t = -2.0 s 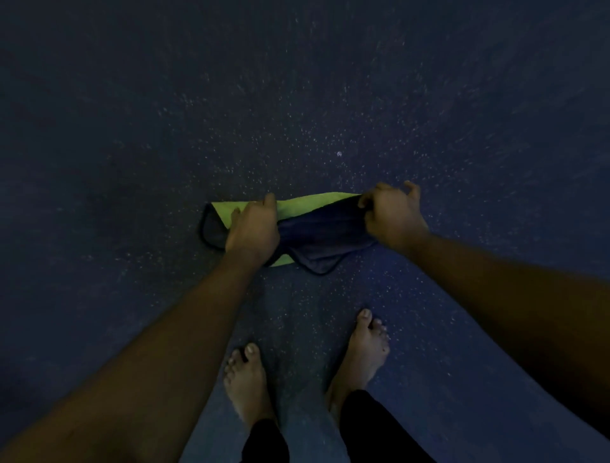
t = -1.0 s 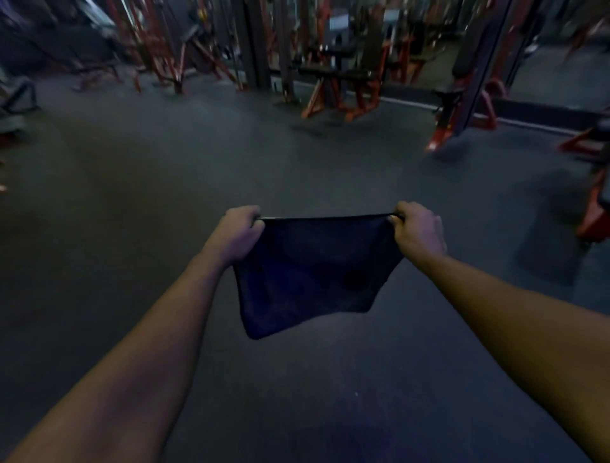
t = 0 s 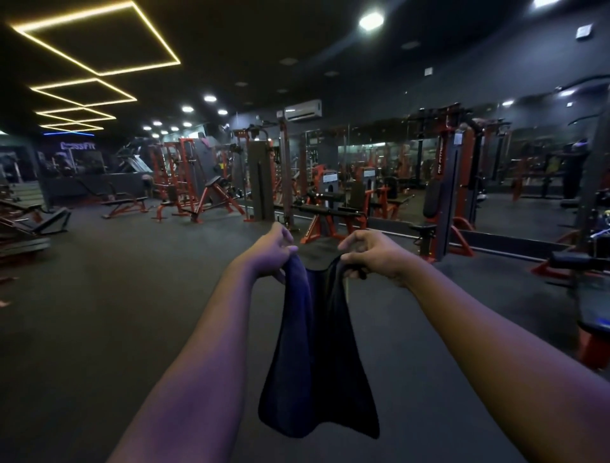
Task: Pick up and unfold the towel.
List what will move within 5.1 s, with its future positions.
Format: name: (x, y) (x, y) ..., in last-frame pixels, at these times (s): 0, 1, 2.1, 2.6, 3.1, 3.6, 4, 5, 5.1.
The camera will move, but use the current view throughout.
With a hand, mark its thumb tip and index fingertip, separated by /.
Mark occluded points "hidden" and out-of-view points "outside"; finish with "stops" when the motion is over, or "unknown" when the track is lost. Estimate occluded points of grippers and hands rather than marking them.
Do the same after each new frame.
green and black towel: (317, 348) (299, 358) (319, 317) (328, 327) (338, 314) (300, 267) (305, 266) (303, 299) (303, 292)
left hand: (296, 246)/(290, 240) (293, 270)/(296, 251) (280, 250)/(274, 252) (290, 257)/(286, 247) (315, 214)/(316, 213) (247, 172)/(253, 177) (218, 204)/(216, 206) (205, 245)/(207, 243) (201, 242)/(203, 242)
right hand: (343, 258)/(342, 251) (327, 275)/(320, 251) (339, 241)/(354, 238) (326, 246)/(332, 240) (334, 271)/(335, 264) (350, 295)/(352, 293) (394, 248)/(399, 255) (382, 298)/(387, 293) (382, 269)/(384, 269)

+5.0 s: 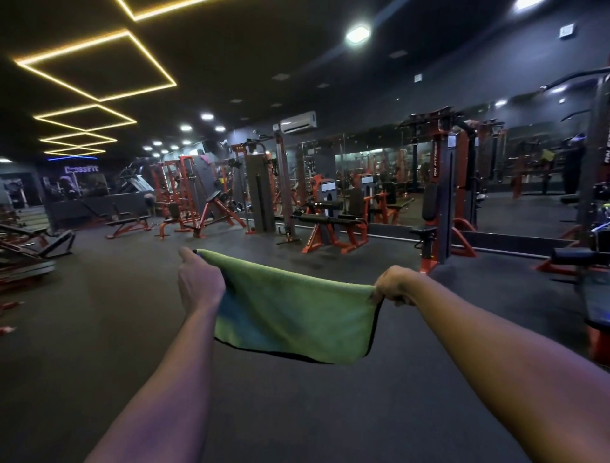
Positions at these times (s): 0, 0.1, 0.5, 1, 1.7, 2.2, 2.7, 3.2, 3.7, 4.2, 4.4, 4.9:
green and black towel: (291, 309) (290, 303) (303, 287) (306, 290) (311, 311) (339, 289) (313, 291) (282, 251) (279, 232) (277, 221) (274, 215) (278, 209)
left hand: (192, 262)/(194, 259) (188, 259)/(190, 258) (192, 241)/(191, 248) (201, 249)/(195, 255) (290, 254)/(298, 261) (302, 283)/(301, 279) (318, 260)/(309, 254) (270, 243)/(262, 245) (271, 222)/(267, 221) (268, 214)/(267, 213) (265, 209)/(265, 209) (270, 203)/(270, 203)
right hand: (370, 304)/(375, 299) (369, 276)/(371, 276) (389, 238)/(382, 242) (391, 236)/(395, 243) (303, 264)/(306, 257) (349, 246)/(341, 238) (322, 269)/(320, 263) (292, 235)/(291, 235) (287, 214)/(285, 217) (284, 208)/(285, 211) (280, 204)/(282, 207) (283, 200)/(284, 202)

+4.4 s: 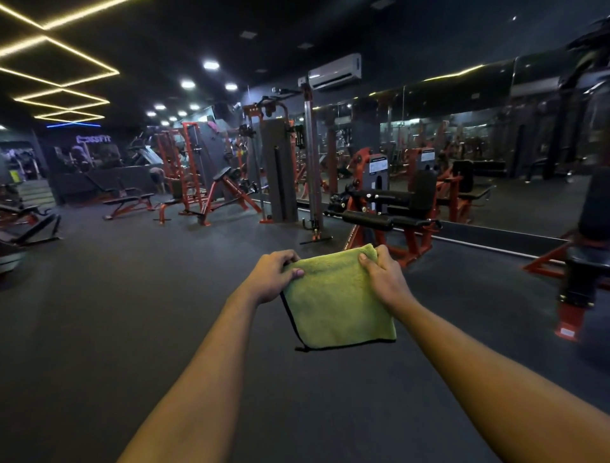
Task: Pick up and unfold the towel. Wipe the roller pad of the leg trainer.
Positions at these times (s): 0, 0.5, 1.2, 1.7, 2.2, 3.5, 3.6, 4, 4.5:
green and black towel: (337, 300) (326, 232) (309, 204) (315, 197) (326, 198) (352, 210) stops
left hand: (301, 272)/(300, 270) (306, 216)/(306, 216) (297, 193)/(298, 195) (306, 189)/(307, 190) (320, 192)/(321, 192) (353, 207)/(353, 209) stops
right hand: (363, 255)/(367, 264) (340, 209)/(342, 213) (319, 191)/(321, 194) (324, 188)/(325, 191) (335, 192)/(336, 194) (363, 213)/(368, 211) stops

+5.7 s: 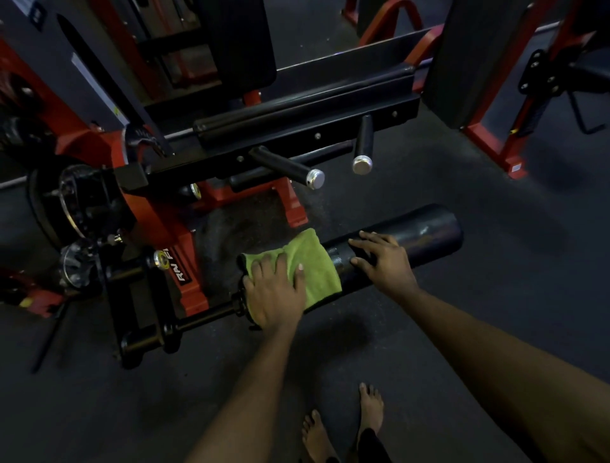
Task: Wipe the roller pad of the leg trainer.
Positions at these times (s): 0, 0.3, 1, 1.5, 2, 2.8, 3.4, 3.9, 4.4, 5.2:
green and black towel: (294, 276) (299, 276) (325, 271) (332, 269) (298, 279) (353, 259) (390, 245) (368, 252) (358, 254) (417, 236)
left hand: (297, 268)/(279, 263) (307, 267)/(292, 260) (247, 281)/(249, 270) (247, 281)/(249, 267) (238, 286)/(241, 274) (257, 281)/(250, 261) (303, 267)/(290, 251) (291, 272)/(287, 255) (299, 275)/(292, 259) (298, 277)/(290, 256)
right hand: (353, 260)/(353, 240) (354, 261)/(352, 241) (286, 273)/(298, 248) (302, 276)/(305, 252) (266, 289)/(272, 265) (320, 261)/(324, 244) (360, 247)/(362, 229) (329, 260)/(332, 241) (322, 254)/(326, 237) (391, 236)/(390, 217)

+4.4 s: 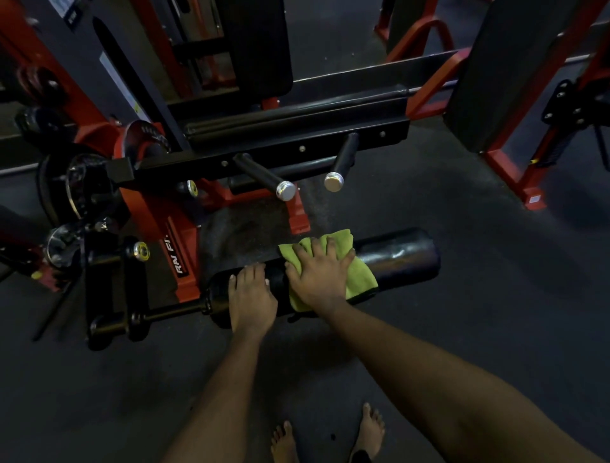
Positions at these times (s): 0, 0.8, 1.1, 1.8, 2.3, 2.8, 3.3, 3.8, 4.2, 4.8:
green and black towel: (327, 269) (389, 258) (358, 261) (360, 261) (404, 249) (380, 261) (373, 260) (350, 258) (381, 253) (356, 261)
left hand: (265, 283)/(262, 267) (264, 285)/(260, 263) (265, 284)/(262, 265) (265, 286)/(261, 266) (264, 285)/(261, 265) (265, 285)/(262, 265) (270, 303)/(262, 279) (264, 294)/(262, 278) (213, 288)/(209, 276) (206, 295)/(211, 274)
right hand: (289, 265)/(299, 249) (362, 255)/(367, 236) (324, 260)/(332, 247) (326, 265)/(331, 250) (374, 235)/(379, 231) (357, 263)/(361, 243) (348, 264)/(348, 246) (321, 257)/(323, 245) (352, 240)/(359, 235) (326, 252)/(336, 242)

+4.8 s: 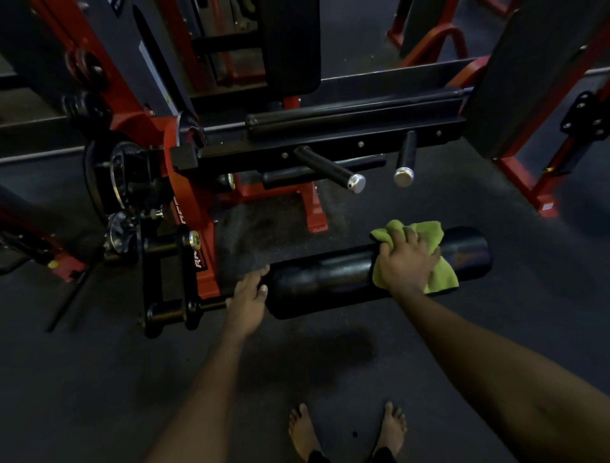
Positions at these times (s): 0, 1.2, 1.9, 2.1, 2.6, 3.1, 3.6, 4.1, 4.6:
green and black towel: (416, 257) (317, 286) (315, 282) (314, 268) (315, 269) (371, 259) (312, 278) (314, 273) (384, 262)
right hand: (386, 247)/(391, 238) (283, 301)/(292, 271) (279, 281)/(290, 262) (276, 256)/(290, 250) (275, 259)/(289, 253) (343, 250)/(348, 239) (280, 286)/(289, 264) (280, 273)/(289, 258) (356, 254)/(362, 242)

